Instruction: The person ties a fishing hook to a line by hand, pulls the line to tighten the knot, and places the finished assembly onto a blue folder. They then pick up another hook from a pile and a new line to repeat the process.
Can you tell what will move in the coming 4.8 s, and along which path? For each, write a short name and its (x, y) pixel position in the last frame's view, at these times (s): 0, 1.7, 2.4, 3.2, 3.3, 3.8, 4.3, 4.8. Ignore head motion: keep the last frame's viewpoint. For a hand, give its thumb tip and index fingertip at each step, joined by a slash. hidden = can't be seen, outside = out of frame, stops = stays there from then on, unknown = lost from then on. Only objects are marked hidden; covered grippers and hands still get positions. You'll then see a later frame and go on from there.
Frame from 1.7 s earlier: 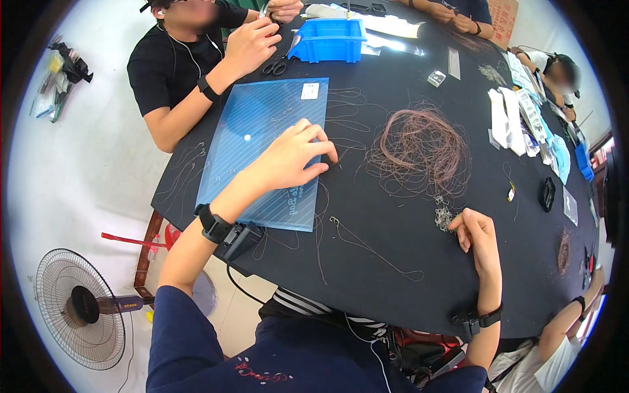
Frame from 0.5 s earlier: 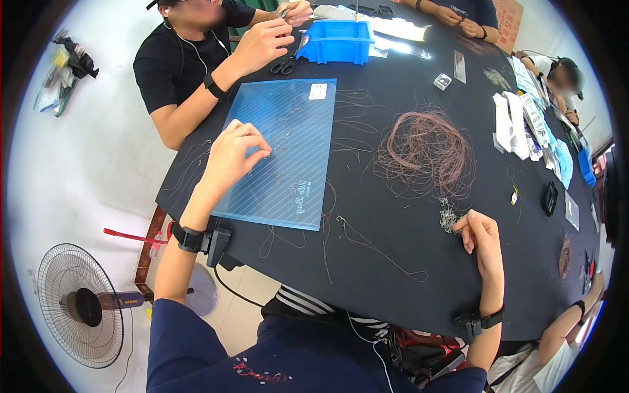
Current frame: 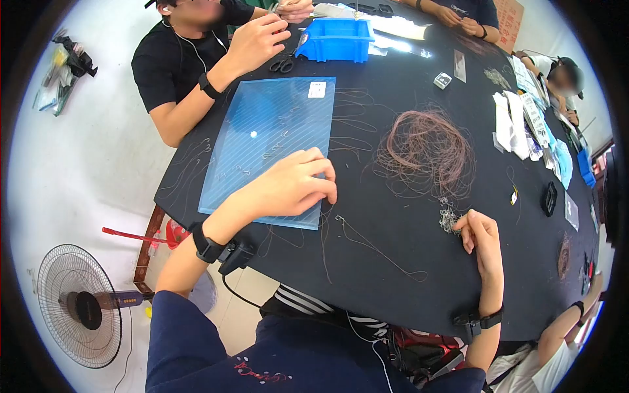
fishing hook with looped brown line: (330, 195) (335, 171) stops
left hand: (321, 197)/(331, 198) (288, 184)/(290, 178) (268, 181)/(270, 172) (241, 173)/(243, 169) (235, 172)/(238, 168) (240, 194)/(247, 187) (237, 210)/(248, 197) (235, 176)/(240, 170)

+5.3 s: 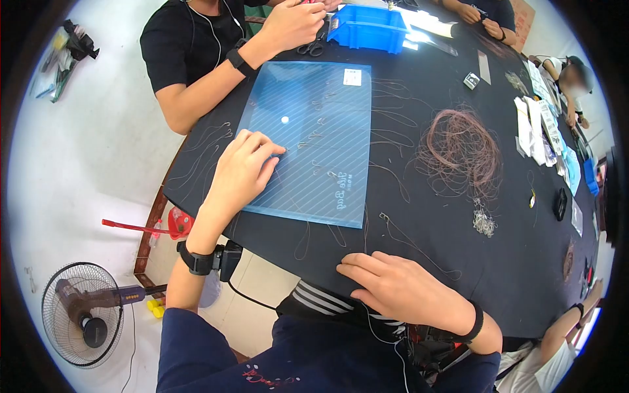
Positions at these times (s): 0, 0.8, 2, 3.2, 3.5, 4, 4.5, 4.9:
fishing hook with looped brown line: (418, 250) (418, 250) (411, 269) (281, 213) stops
fishing hook with looped brown line: (236, 218) (236, 218) (236, 218) (236, 218) (236, 218) (236, 218) (239, 208) (242, 200)
left hand: (273, 159)/(278, 151) (236, 176)/(244, 162) (377, 267)/(384, 261) (254, 166)/(255, 162) (251, 163)/(255, 158) (251, 161)/(257, 156) (249, 184)/(258, 180) (243, 184)/(247, 176)
right hand: (356, 296)/(349, 269) (356, 309)/(348, 283) (433, 319)/(447, 273) (409, 270)/(410, 268) (487, 211)/(478, 217) (526, 191)/(514, 196) (525, 196)/(513, 199) (524, 196)/(513, 199)

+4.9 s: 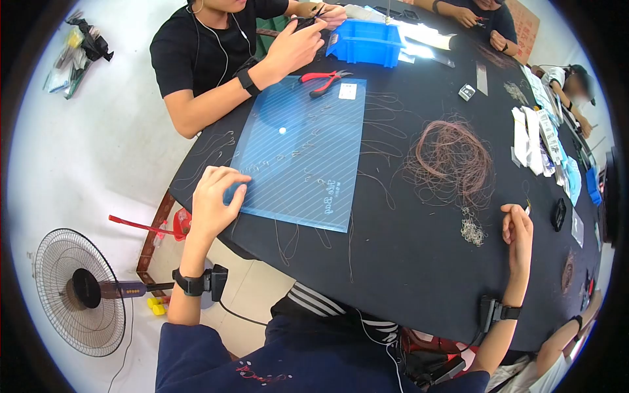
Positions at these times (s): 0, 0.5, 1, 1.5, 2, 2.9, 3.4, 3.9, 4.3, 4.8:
left hand: (241, 187)/(245, 180) (240, 220)/(241, 217) (229, 187)/(222, 186) (242, 168)/(236, 165) (241, 203)/(239, 197) (233, 199)/(232, 190) (221, 162)/(218, 156) (220, 154)/(218, 151) stops

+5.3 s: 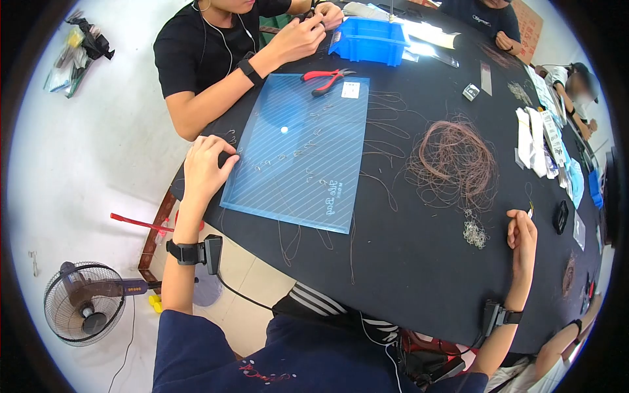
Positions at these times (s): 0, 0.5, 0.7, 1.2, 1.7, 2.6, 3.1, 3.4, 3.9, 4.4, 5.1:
fishing hook with looped brown line: (276, 214) (276, 214) (276, 214) (276, 214) (276, 214) (261, 213) (260, 210) hidden hidden hidden hidden
loose brown line strand: (351, 251) (351, 251) (351, 251) (351, 251) (351, 251) (351, 251) (351, 251) (351, 251) (351, 251) (388, 232) (369, 226)
left hand: (232, 155)/(227, 153) (230, 163)/(223, 162) (238, 170)/(231, 168) (239, 151)/(235, 151) (230, 205)/(226, 204) (243, 179)/(251, 174) (241, 169)/(247, 165) (251, 215)/(261, 213) (318, 242)/(334, 238) (378, 258)/(395, 246) (453, 262)/(473, 240)
right hand: (521, 211)/(509, 214) (521, 211)/(510, 214) (521, 211)/(509, 214) (522, 212)/(510, 214) (522, 211)/(510, 214) (521, 212)/(510, 215) (521, 212)/(510, 215) (522, 212)/(510, 214) (524, 213)/(511, 215) (521, 213)/(508, 215) (496, 233)/(499, 226)

